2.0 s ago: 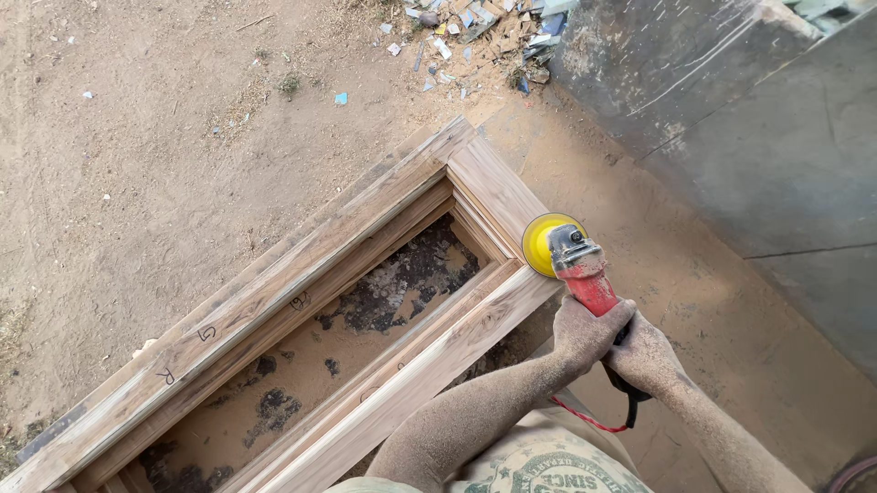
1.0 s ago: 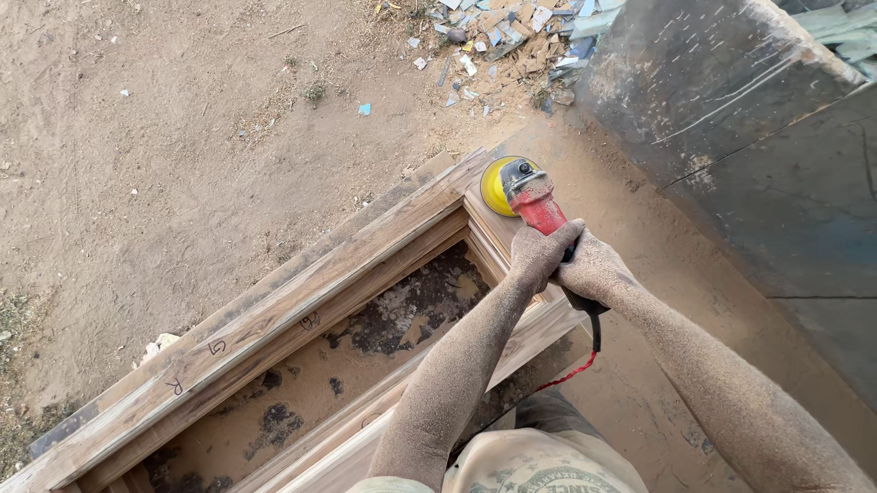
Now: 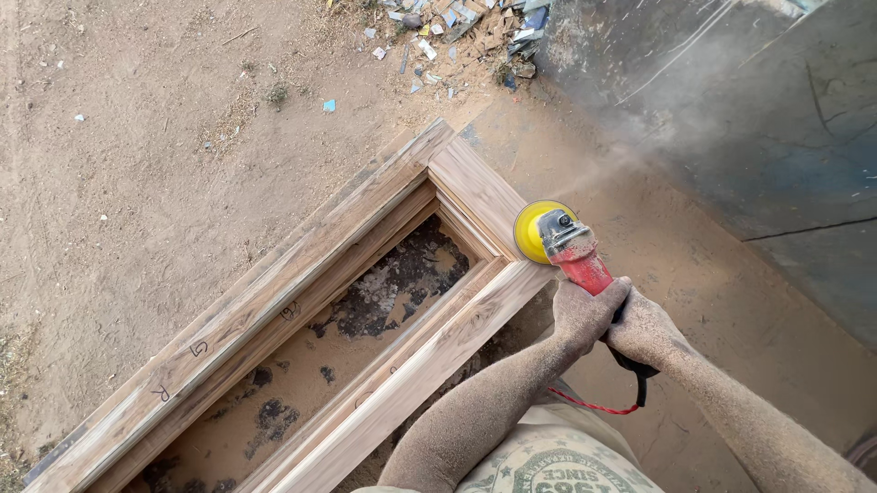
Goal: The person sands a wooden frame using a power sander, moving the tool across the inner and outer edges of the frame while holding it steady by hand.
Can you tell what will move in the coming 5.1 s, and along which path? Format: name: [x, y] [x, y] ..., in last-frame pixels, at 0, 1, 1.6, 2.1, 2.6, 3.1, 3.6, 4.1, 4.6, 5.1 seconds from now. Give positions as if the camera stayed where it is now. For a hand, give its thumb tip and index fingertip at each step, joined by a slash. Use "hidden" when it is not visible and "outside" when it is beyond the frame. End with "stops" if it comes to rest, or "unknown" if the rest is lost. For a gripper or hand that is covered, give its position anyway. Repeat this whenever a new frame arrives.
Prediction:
red power sander with yellow disc: [581, 266] [476, 159] [416, 178] [356, 219] [298, 262] [370, 218] [456, 155] [488, 198] [484, 168] [526, 197]
left hand: [625, 284]/[606, 299] [513, 163]/[504, 176] [449, 179]/[445, 194] [390, 217]/[391, 230] [330, 258]/[333, 267] [404, 218]/[403, 227] [488, 164]/[480, 173] [520, 206]/[509, 213] [518, 178]/[509, 187] [562, 205]/[549, 215]
right hand: [590, 327]/[610, 297] [487, 213]/[511, 183] [436, 234]/[449, 202] [379, 277]/[390, 235] [324, 318]/[336, 275] [395, 268]/[399, 242] [469, 205]/[475, 192] [504, 253]/[508, 228] [498, 224]/[505, 200] [537, 249]/[545, 224]

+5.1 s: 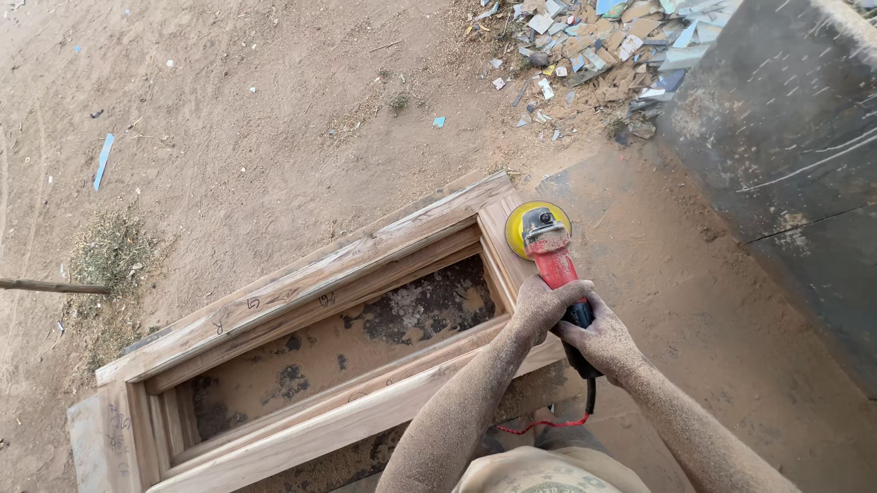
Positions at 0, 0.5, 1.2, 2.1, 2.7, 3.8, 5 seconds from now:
red power sander with yellow disc: [552, 263] [487, 227] [418, 249] [303, 268] [245, 284] [184, 307] [314, 248]
left hand: [584, 282]/[573, 286] [517, 238]/[508, 249] [448, 259]/[443, 269] [329, 276]/[332, 285] [271, 291]/[278, 300] [204, 307]/[216, 311] [336, 253]/[345, 259]
right hand: [547, 317]/[567, 294] [493, 283]/[505, 259] [425, 301]/[436, 283] [299, 314]/[319, 302] [237, 328]/[261, 317] [186, 350]/[214, 322] [314, 297]/[341, 268]

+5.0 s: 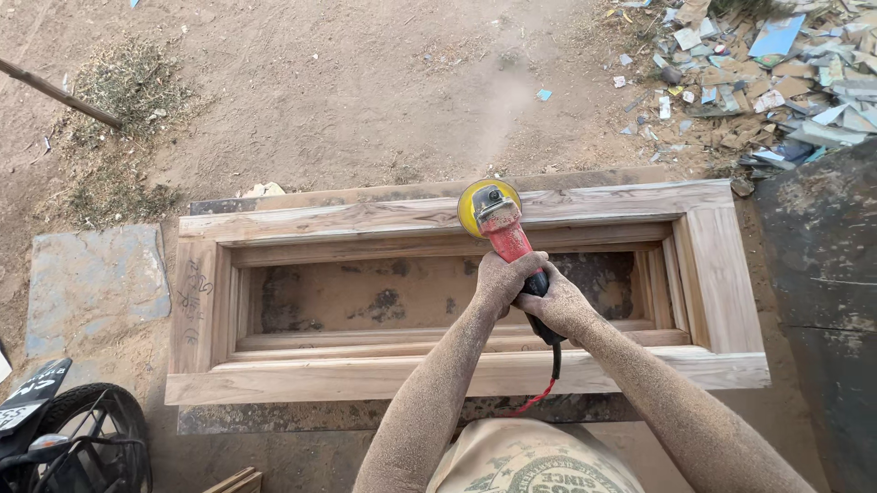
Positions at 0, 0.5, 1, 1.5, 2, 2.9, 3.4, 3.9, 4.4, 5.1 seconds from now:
red power sander with yellow disc: [507, 238] [616, 243] [726, 252] [775, 275] [802, 340] [691, 258] [591, 253] [475, 241] [385, 239] [286, 247]
left hand: [542, 257]/[533, 261] [657, 271]/[636, 275] [764, 284]/[729, 278] [813, 310]/[774, 309] [855, 384]/[802, 373] [724, 288]/[692, 289] [619, 274]/[598, 277] [502, 264]/[488, 268] [413, 256]/[406, 264] [316, 257]/[314, 262]
right hand: [507, 300]/[528, 271] [613, 312]/[624, 291] [715, 315]/[728, 300] [764, 338]/[767, 325] [786, 409]/[787, 394] [690, 325]/[678, 308] [596, 316]/[587, 292] [471, 301]/[480, 287] [381, 295]/[394, 282] [290, 303]/[306, 286]

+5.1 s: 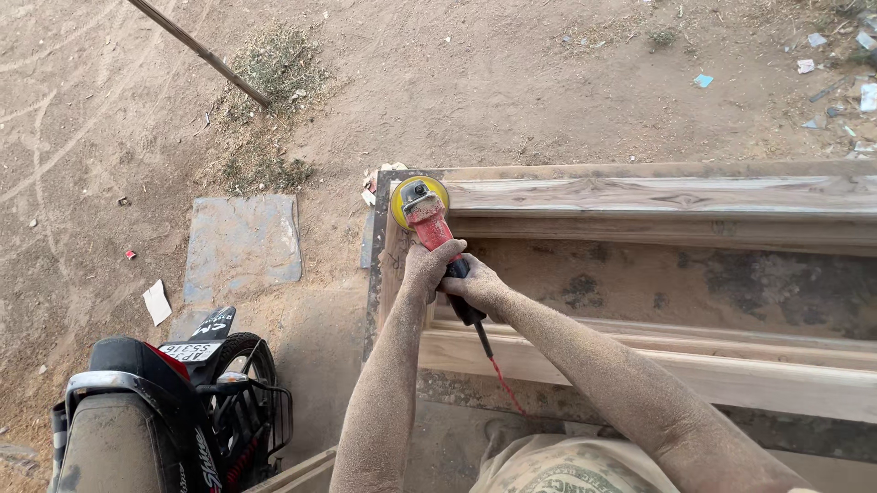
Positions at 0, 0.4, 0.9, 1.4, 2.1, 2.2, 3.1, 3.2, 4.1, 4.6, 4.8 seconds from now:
red power sander with yellow disc: [432, 230] [404, 229] [375, 232] [415, 224] [426, 221] [423, 220] [550, 214] [575, 210] [799, 237] [825, 256] [692, 238]
left hand: [460, 242]/[453, 246] [432, 241]/[424, 243] [403, 239]/[398, 240] [444, 231]/[441, 237] [460, 229]/[455, 238] [457, 227]/[453, 235] [588, 229]/[577, 240] [613, 231]/[600, 241] [848, 279]/[806, 280] [861, 302]/[813, 299] [728, 274]/[702, 274]
right hand: [437, 285]/[445, 270] [409, 286]/[419, 267] [382, 286]/[395, 268] [431, 281]/[442, 253] [443, 276]/[455, 251] [440, 274]/[453, 247] [558, 275]/[570, 251] [580, 274]/[594, 255] [783, 308]/[796, 297] [792, 316]/[799, 311] [680, 304]/[689, 294]

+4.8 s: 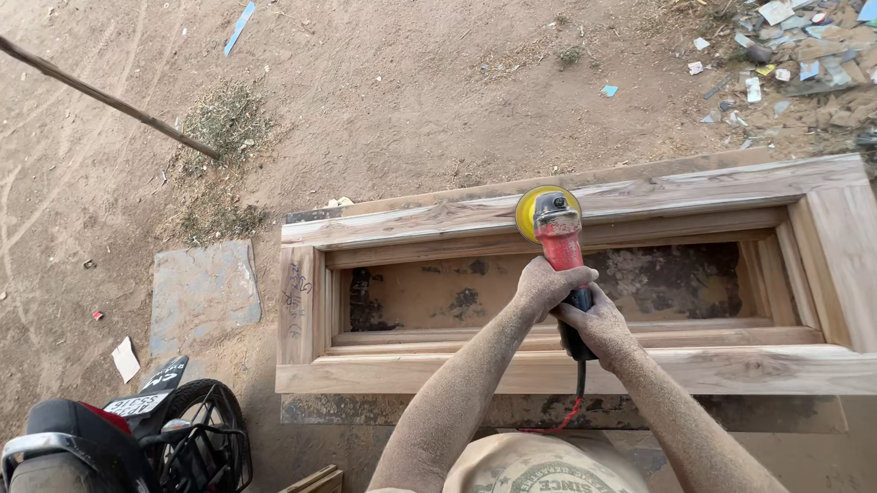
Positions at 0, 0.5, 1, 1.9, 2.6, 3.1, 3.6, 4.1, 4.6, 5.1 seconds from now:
red power sander with yellow disc: [560, 245] [344, 262] [297, 286] [328, 371] [338, 238] [312, 324] [328, 356] [328, 227] [338, 278] [352, 321]
left hand: [591, 275]/[578, 276] [374, 269]/[376, 278] [327, 284]/[333, 291] [352, 365]/[363, 374] [364, 238]/[367, 255] [338, 316]/[350, 329] [349, 343]/[360, 353] [361, 226]/[364, 242] [367, 273]/[375, 287] [375, 314]/[381, 325]
right hand: [551, 306]/[566, 296] [361, 312]/[378, 289] [315, 334]/[332, 319] [363, 414]/[372, 379] [364, 278]/[376, 270] [341, 364]/[353, 346] [369, 390]/[371, 361] [347, 273]/[355, 256] [359, 321]/[374, 306] [385, 365]/[396, 340]

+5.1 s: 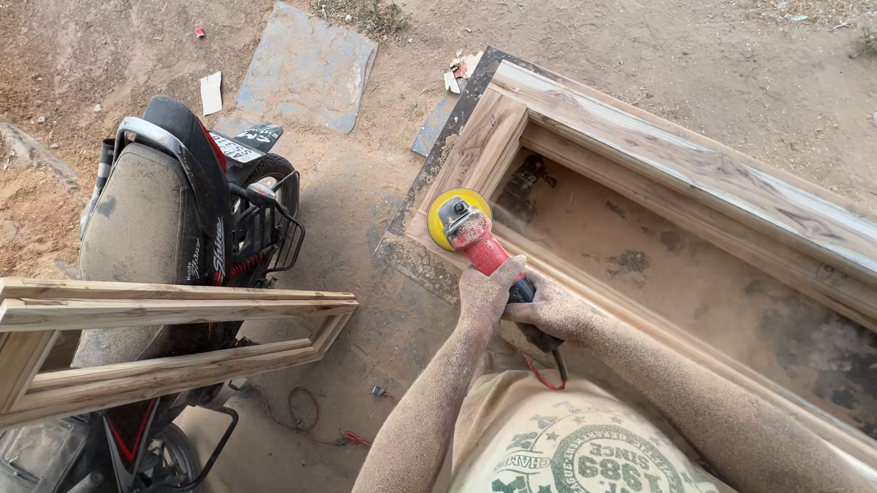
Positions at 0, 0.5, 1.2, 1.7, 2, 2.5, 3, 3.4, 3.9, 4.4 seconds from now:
red power sander with yellow disc: [484, 249] [469, 277] [521, 160] [489, 214] [472, 251] [479, 266] [522, 129] [482, 186] [445, 244] [487, 263]
left hand: [520, 260]/[509, 269] [506, 283]/[498, 288] [559, 175]/[545, 190] [524, 222]/[517, 232] [503, 258]/[496, 267] [514, 272]/[510, 286] [560, 147]/[541, 161] [520, 196]/[512, 214] [478, 247]/[477, 263] [519, 272]/[507, 283]
right hand: [502, 316]/[511, 290] [498, 340]/[510, 298] [531, 226]/[542, 212] [505, 274]/[510, 255] [493, 307]/[502, 291] [509, 322]/[513, 278] [531, 192]/[540, 171] [498, 248]/[506, 233] [471, 300]/[478, 276] [515, 329]/[524, 293]

